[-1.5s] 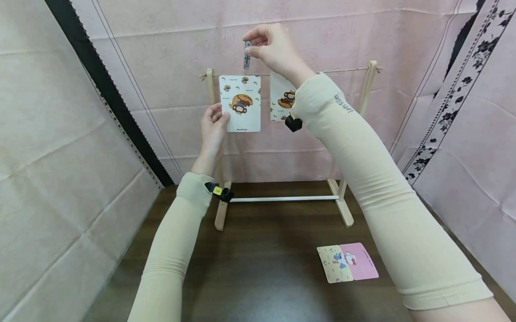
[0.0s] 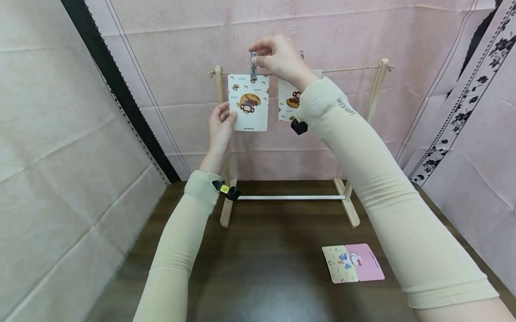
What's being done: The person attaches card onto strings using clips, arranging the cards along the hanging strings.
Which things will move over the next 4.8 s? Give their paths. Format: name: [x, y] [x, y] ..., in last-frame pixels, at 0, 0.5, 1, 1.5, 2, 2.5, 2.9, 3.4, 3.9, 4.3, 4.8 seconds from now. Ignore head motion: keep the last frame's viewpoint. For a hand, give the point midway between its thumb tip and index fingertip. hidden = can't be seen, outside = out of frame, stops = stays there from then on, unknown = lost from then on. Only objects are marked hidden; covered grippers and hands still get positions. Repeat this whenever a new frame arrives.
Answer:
left hand: [231, 107] [230, 107] [232, 107] [232, 106] [232, 107] [232, 107] [232, 107] [232, 109] [232, 113] [236, 119] [237, 130]
right hand: [250, 55] [249, 54] [248, 54] [247, 57] [247, 58] [247, 57] [247, 57] [254, 50] [301, 50] [344, 59] [371, 76]

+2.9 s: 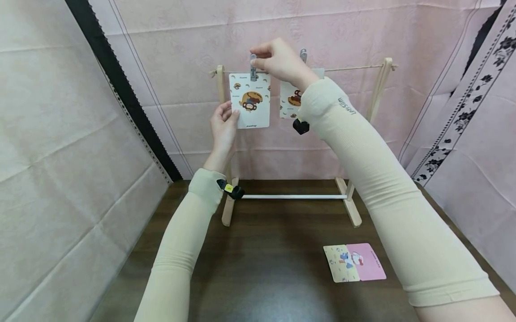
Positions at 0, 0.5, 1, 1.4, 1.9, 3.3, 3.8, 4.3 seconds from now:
left hand: [234, 106] [233, 108] [233, 112] [237, 118] [238, 129] [285, 177] [303, 196] [317, 216]
right hand: [248, 55] [255, 49] [302, 48] [346, 57] [372, 74] [428, 147] [428, 168] [421, 185]

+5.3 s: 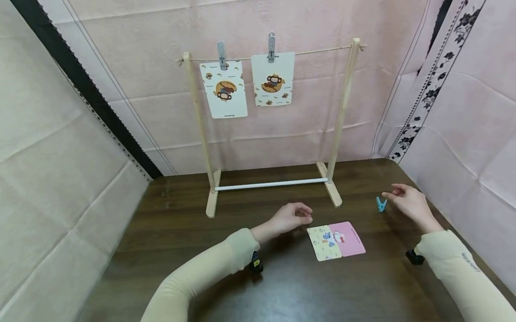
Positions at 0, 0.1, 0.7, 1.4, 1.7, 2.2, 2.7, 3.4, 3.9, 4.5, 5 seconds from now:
pink and yellow cartoon card: [336, 241] [336, 241] [336, 241] [336, 241] [337, 241] [340, 244] [343, 249] [343, 255] [343, 254] [339, 249] [337, 245]
left hand: [310, 216] [311, 217] [316, 221] [323, 227] [326, 231] [330, 237] [333, 244] [334, 247] [335, 245] [333, 241] [331, 236]
right hand: [386, 188] [386, 189] [385, 193] [381, 198] [380, 198] [378, 199] [378, 202] [377, 202] [377, 202] [377, 201] [378, 197]

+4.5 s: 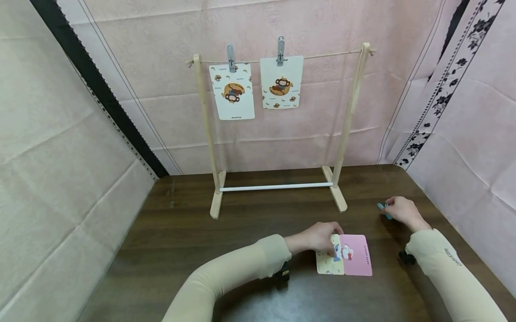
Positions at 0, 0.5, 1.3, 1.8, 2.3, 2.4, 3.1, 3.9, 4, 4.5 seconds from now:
pink and yellow cartoon card: [343, 255] [342, 250] [340, 243] [339, 231] [339, 219] [339, 216] [342, 198] [345, 160] [344, 154] [339, 122]
blue clip: [385, 211] [388, 208] [394, 202] [397, 199] [399, 196] [399, 195] [399, 188] [399, 186] [399, 185] [400, 178]
left hand: [337, 246] [335, 241] [334, 229] [333, 217] [331, 205] [332, 202] [334, 184] [333, 148] [331, 141] [321, 118]
right hand: [384, 207] [385, 203] [392, 194] [394, 191] [396, 188] [396, 186] [397, 180] [398, 179] [399, 178] [399, 172]

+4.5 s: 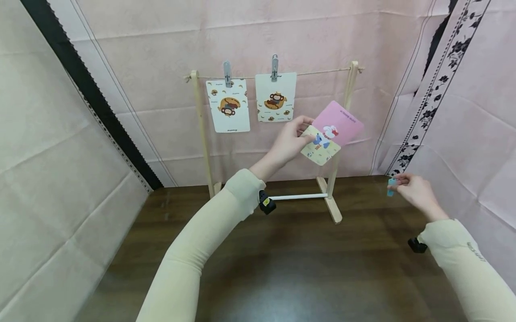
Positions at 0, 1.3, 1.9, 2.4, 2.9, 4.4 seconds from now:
pink and yellow cartoon card: [331, 133] [323, 112] [322, 108] [322, 109] [322, 106] hidden
blue clip: [391, 187] [395, 167] [397, 142] [394, 114] [392, 86] hidden
left hand: [314, 130] [309, 118] [309, 115] stops
right hand: [390, 181] [392, 160] [394, 135] [389, 107] [388, 79] unknown

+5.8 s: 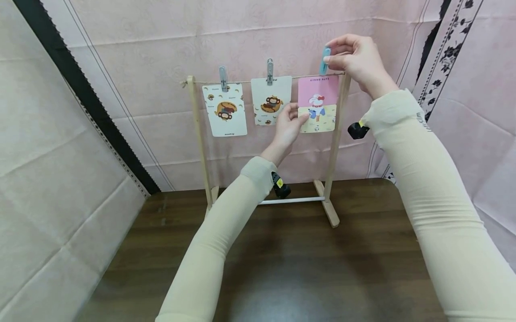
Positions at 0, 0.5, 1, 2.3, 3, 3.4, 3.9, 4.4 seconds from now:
blue clip: [325, 62] [325, 64] [324, 68] [324, 73] [323, 74] [322, 76] [323, 76] hidden
right hand: [323, 54] [323, 56] [322, 58] [321, 65] stops

